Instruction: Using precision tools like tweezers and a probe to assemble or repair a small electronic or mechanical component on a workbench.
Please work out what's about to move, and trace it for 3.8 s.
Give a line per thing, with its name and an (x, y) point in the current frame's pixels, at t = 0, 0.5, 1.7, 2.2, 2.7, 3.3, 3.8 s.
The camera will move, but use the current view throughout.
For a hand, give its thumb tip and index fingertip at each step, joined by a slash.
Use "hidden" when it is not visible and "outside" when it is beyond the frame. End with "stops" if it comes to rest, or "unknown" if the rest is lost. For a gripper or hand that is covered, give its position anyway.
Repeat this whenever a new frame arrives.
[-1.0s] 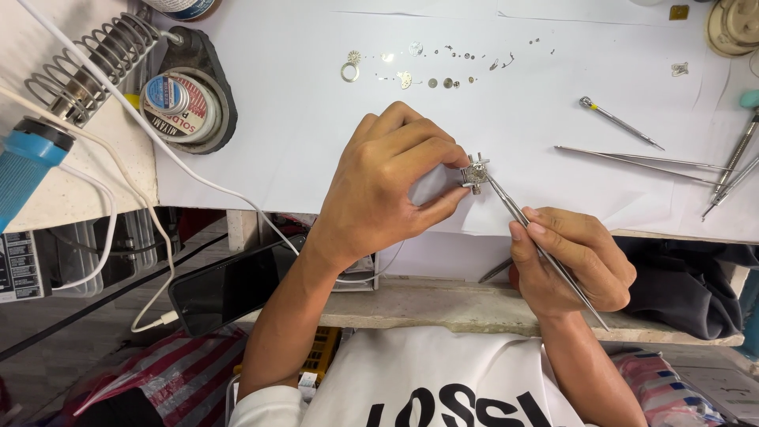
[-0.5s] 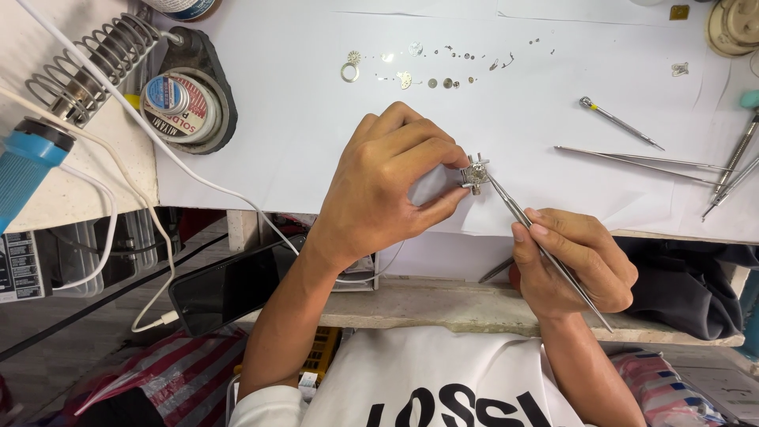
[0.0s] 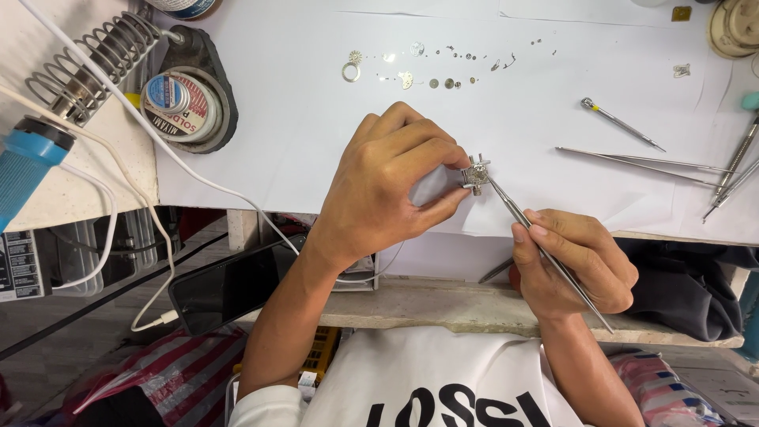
steel tweezers: (550, 254) (552, 255) (564, 254) (562, 258) (612, 262) (623, 238) (632, 228)
right hand: (521, 226)/(537, 230) (522, 226)/(539, 231) (526, 221)/(545, 224) (525, 254)/(535, 231) (566, 213)/(593, 226) (560, 198)/(590, 201) (557, 196)/(594, 194)

